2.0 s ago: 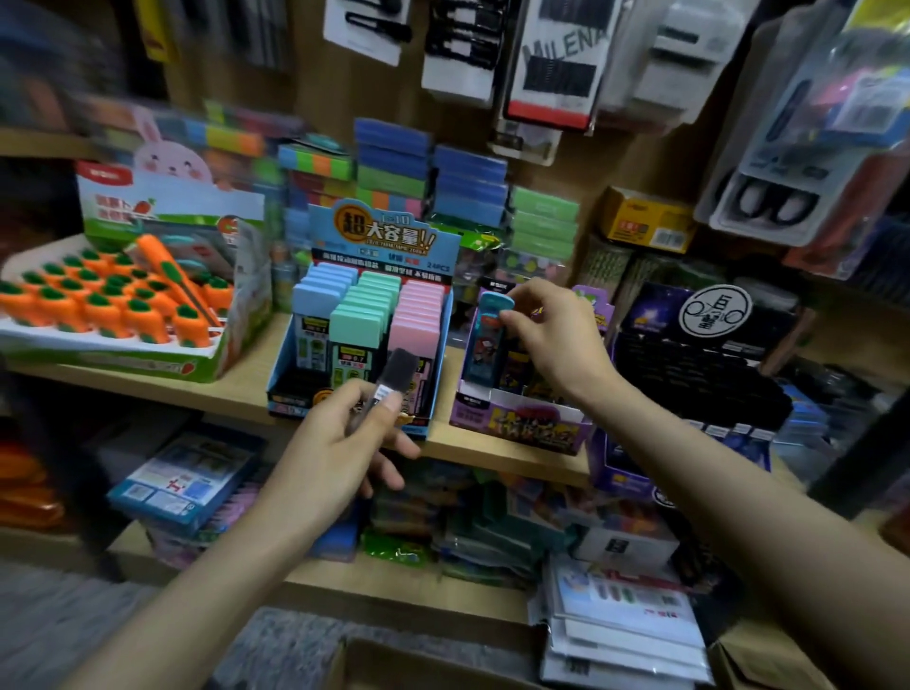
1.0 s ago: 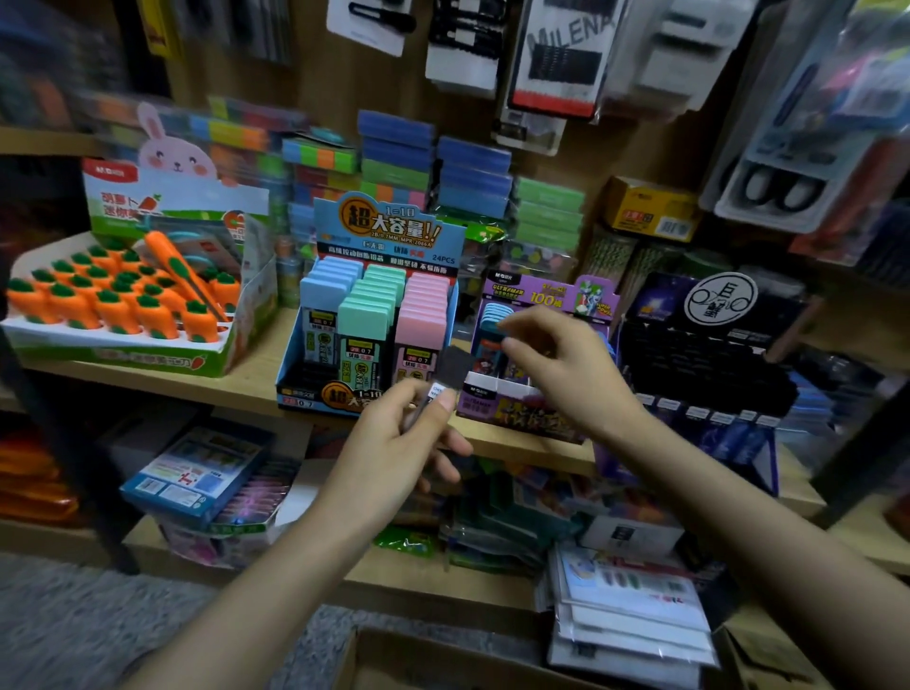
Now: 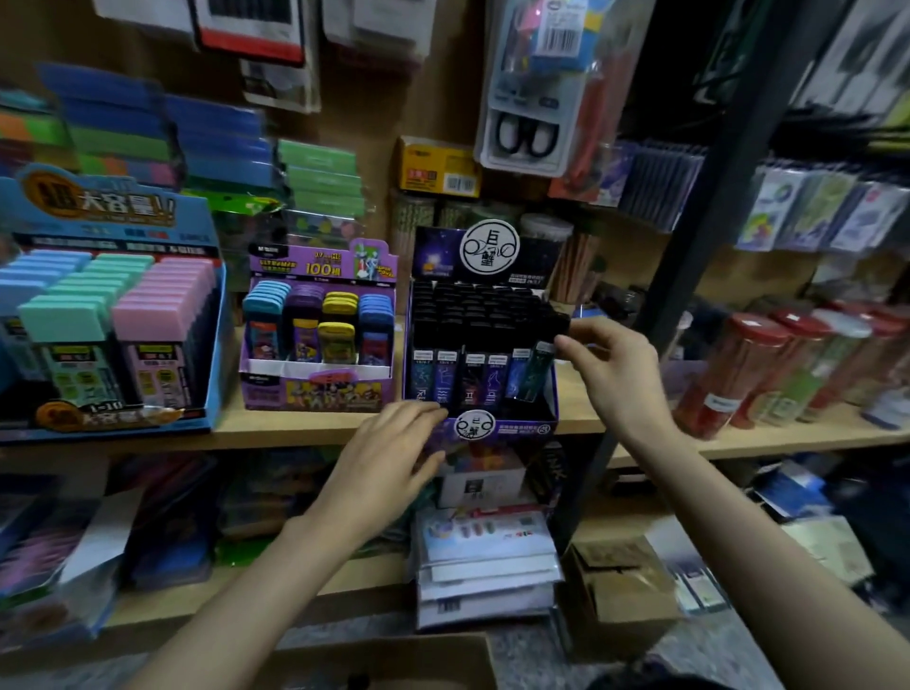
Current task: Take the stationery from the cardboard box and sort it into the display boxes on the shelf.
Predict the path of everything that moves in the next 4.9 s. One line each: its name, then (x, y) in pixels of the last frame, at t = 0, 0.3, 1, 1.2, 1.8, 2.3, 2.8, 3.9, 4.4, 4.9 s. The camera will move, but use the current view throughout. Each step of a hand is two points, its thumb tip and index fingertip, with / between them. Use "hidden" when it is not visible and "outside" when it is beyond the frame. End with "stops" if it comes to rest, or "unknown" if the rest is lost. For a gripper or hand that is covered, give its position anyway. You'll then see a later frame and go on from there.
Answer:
black-capped green lead tube: (537, 364) (523, 373) (517, 381) stops
teal cartoon lead case: hidden hidden hidden hidden outside outside outside (363, 667) (233, 563) (254, 303)
black-capped blue lead tube: hidden hidden hidden hidden outside outside outside (306, 680) (173, 556) (73, 441)
black-capped blue lead tube: hidden hidden hidden hidden outside outside outside outside (91, 660) (19, 526)
left hand: (450, 447)/(453, 396) (450, 446)/(455, 399) (422, 450)/(433, 417) (354, 513)/(361, 499) outside outside outside outside (224, 579)/(186, 614) (86, 424)/(132, 443)
right hand: (558, 335)/(553, 327) (539, 343)/(530, 338) (530, 349)/(533, 348) (512, 391)/(513, 389) outside outside outside (342, 657)/(354, 642) (267, 470)/(265, 473) (257, 260)/(259, 256)

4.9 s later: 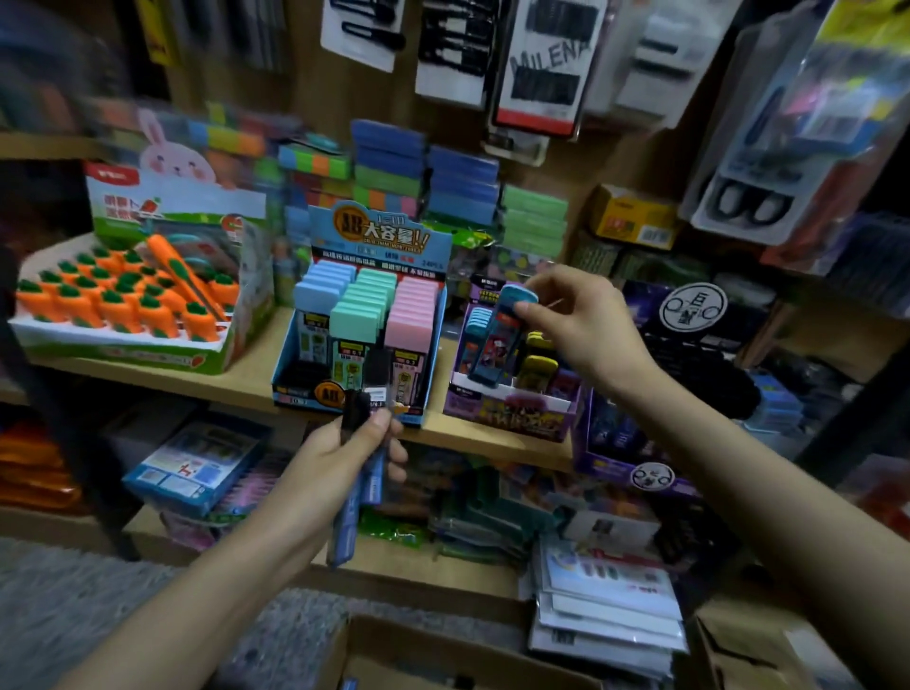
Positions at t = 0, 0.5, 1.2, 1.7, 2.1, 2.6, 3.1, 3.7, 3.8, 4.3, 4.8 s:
teal cartoon lead case: (502, 336) (471, 352) (470, 370) stops
black-capped blue lead tube: (375, 424) (361, 433) (427, 447) (653, 415) (753, 429) (741, 449) (742, 446) (744, 449) (745, 449) (741, 448) hidden
black-capped blue lead tube: (348, 481) (326, 485) (391, 494) (466, 481) (529, 479) (558, 470) (638, 394) (635, 411) (631, 411) (623, 422) (621, 426)
left hand: (384, 413)/(401, 431) (368, 424)/(386, 432) (436, 435)/(449, 445) (509, 423)/(510, 444) (553, 436)/(553, 433) (575, 437)/(583, 431) (642, 373)/(659, 363) (640, 391)/(660, 377) (635, 388)/(649, 368) (629, 407)/(635, 371) (622, 406)/(630, 367)
right hand: (514, 302)/(515, 298) (479, 321)/(488, 306) (434, 387)/(433, 381) (674, 369)/(673, 352) (779, 404)/(779, 385) (762, 415)/(751, 396) (763, 422)/(758, 403) (769, 423)/(763, 403) (768, 423)/(763, 403) (759, 419)/(769, 387) (733, 436)/(729, 396)

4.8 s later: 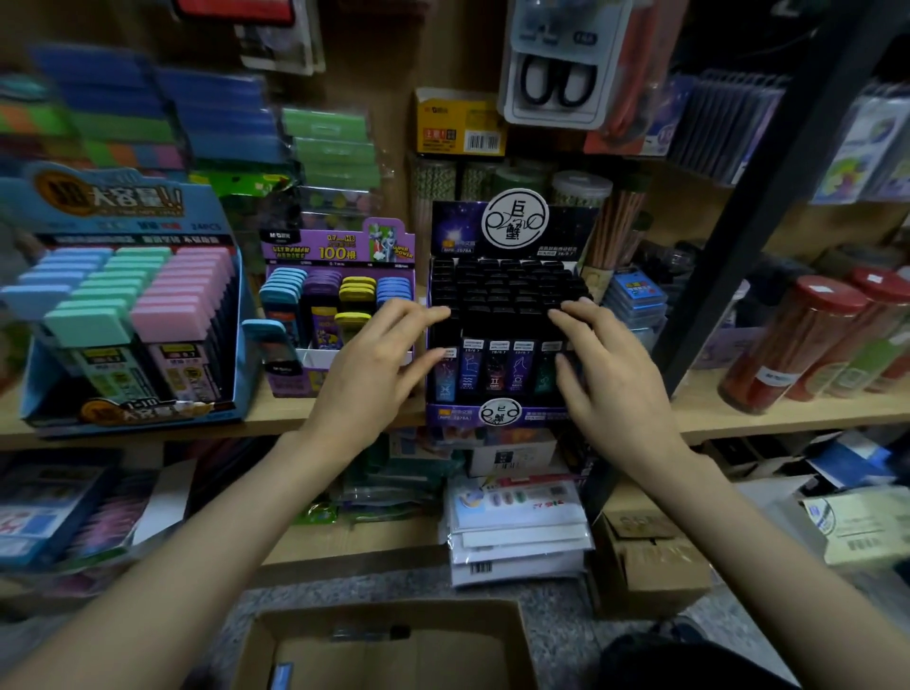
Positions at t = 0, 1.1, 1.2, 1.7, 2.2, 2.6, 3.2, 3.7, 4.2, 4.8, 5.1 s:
black-capped blue and pink lead tube: (282, 677) (282, 677) (282, 677) outside outside (323, 685) outside outside outside outside outside
black-capped teal lead tube: (370, 633) (370, 633) (370, 633) (375, 643) (388, 669) outside outside outside outside outside outside
black-capped purple lead tube: hidden hidden hidden outside outside outside outside outside outside outside (348, 682)
left hand: (442, 350)/(445, 304) outside outside outside outside outside outside outside outside outside outside
right hand: (563, 355)/(557, 312) (394, 683)/(378, 645) (389, 677)/(374, 631) (397, 668)/(401, 625) (402, 682)/(398, 673) outside outside outside outside outside outside

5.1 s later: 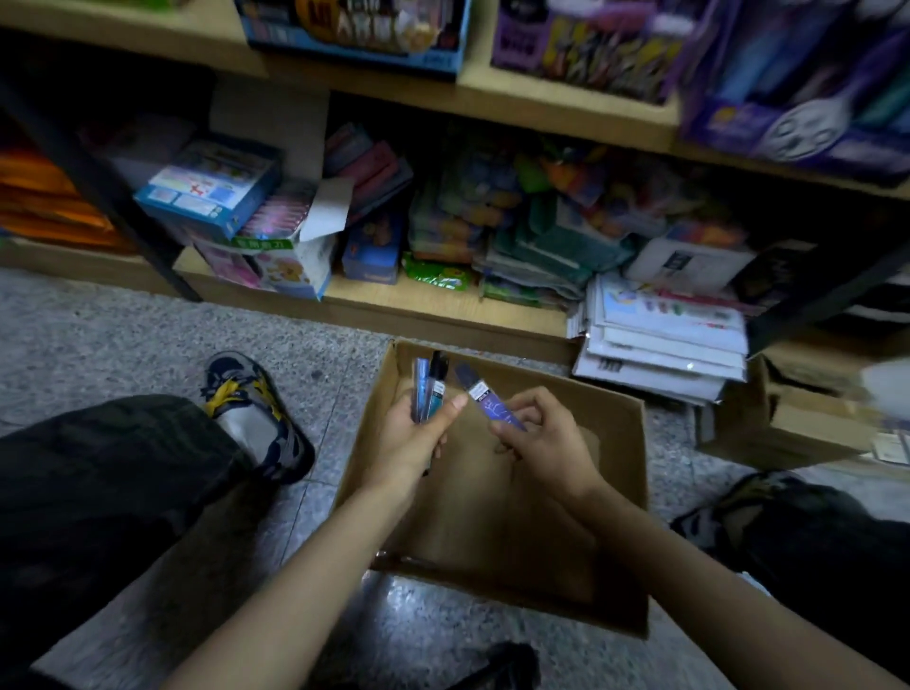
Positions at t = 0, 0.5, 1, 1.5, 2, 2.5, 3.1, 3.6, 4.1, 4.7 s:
black-capped blue and pink lead tube: (421, 391) (506, 283) (652, 50) (647, 26) (681, 10) (692, 43) (646, 81) (650, 94) (688, 80) (830, 82)
black-capped teal lead tube: (434, 400) (533, 314) (677, 97) (665, 80) (703, 70) (775, 42) outside (860, 44) (849, 52) (849, 52)
black-capped purple lead tube: (491, 403) (599, 354) (838, 86) outside (803, 47) stops
left hand: (460, 397)/(447, 408) (584, 300)/(568, 294) (767, 23)/(715, 90) (730, 1)/(706, 25) outside/(751, 1) outside/(754, 27) outside/(718, 31) outside/(710, 41) outside (848, 51)/(859, 31)
right hand: (487, 423)/(502, 411) (651, 278)/(625, 291) outside outside outside outside outside outside outside/(901, 2) outside

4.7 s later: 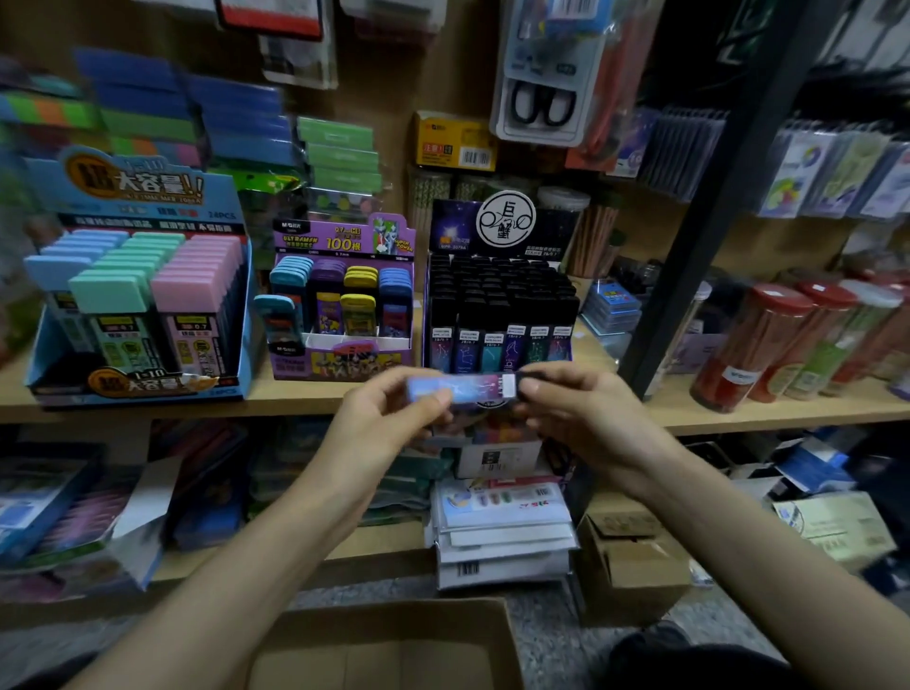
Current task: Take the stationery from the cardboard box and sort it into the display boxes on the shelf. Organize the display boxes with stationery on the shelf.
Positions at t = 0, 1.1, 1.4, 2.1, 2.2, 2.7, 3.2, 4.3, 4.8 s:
black-capped blue and pink lead tube: (469, 388) (517, 353) stops
black-capped dark blue lead tube: hidden hidden hidden outside outside outside outside (384, 557) (509, 384)
left hand: (449, 393)/(452, 381) (453, 390)/(421, 349) (450, 386)/(423, 346) (229, 656)/(211, 620) outside/(188, 687) outside outside (358, 519)/(353, 519) (464, 376)/(461, 357)
right hand: (517, 389)/(510, 376) (528, 322)/(529, 310) (519, 321)/(525, 302) (400, 614)/(400, 608) (375, 687)/(373, 680) outside outside (393, 569)/(389, 554) (510, 353)/(512, 337)

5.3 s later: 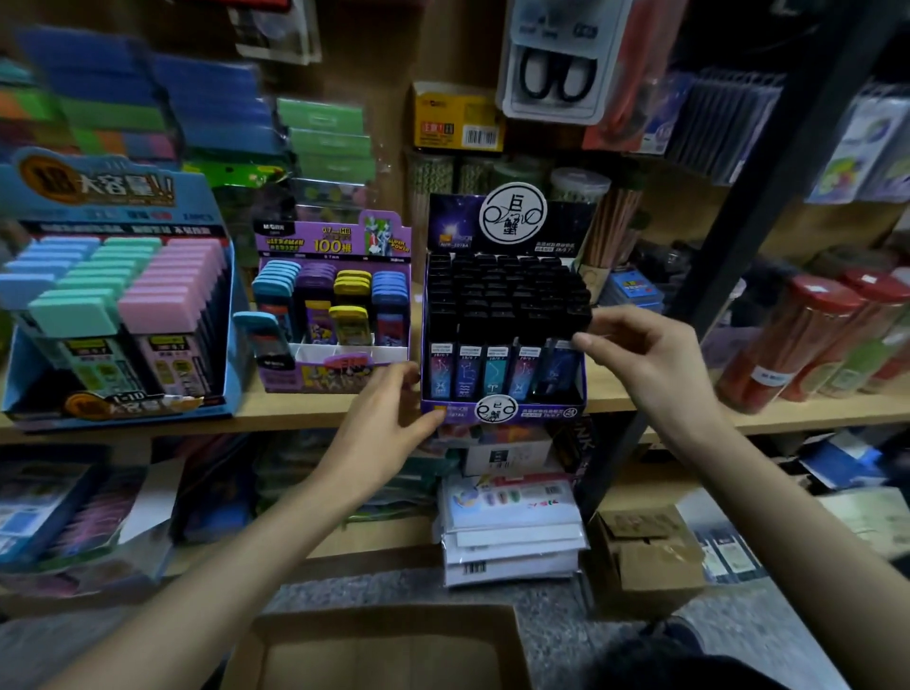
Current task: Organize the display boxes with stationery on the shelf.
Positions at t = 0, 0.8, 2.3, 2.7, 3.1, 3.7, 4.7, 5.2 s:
teal cartoon lead case: (264, 340) (264, 340) (264, 340) (264, 340) (264, 340) (264, 340) (264, 340) (269, 364)
black and purple zodiac display box: (505, 310) (505, 310) (503, 317) (502, 318) (507, 311) (505, 308) (498, 300) (494, 293)
purple cartoon display box: (333, 306) (333, 306) (333, 306) (333, 306) (333, 306) (336, 309) (338, 327) (338, 324)
left hand: (444, 404)/(422, 357) (451, 392)/(422, 334) (462, 254)/(457, 241) (481, 269)/(463, 249) (390, 377)/(392, 354) (347, 377)/(340, 358) (425, 394)/(400, 357) (284, 367)/(265, 340)
right hand: (574, 340)/(573, 325) (562, 350)/(574, 305) (554, 266)/(561, 250) (514, 283)/(516, 256) (500, 400)/(497, 380) (483, 408)/(493, 395) (525, 353)/(543, 315) (401, 353)/(398, 332)

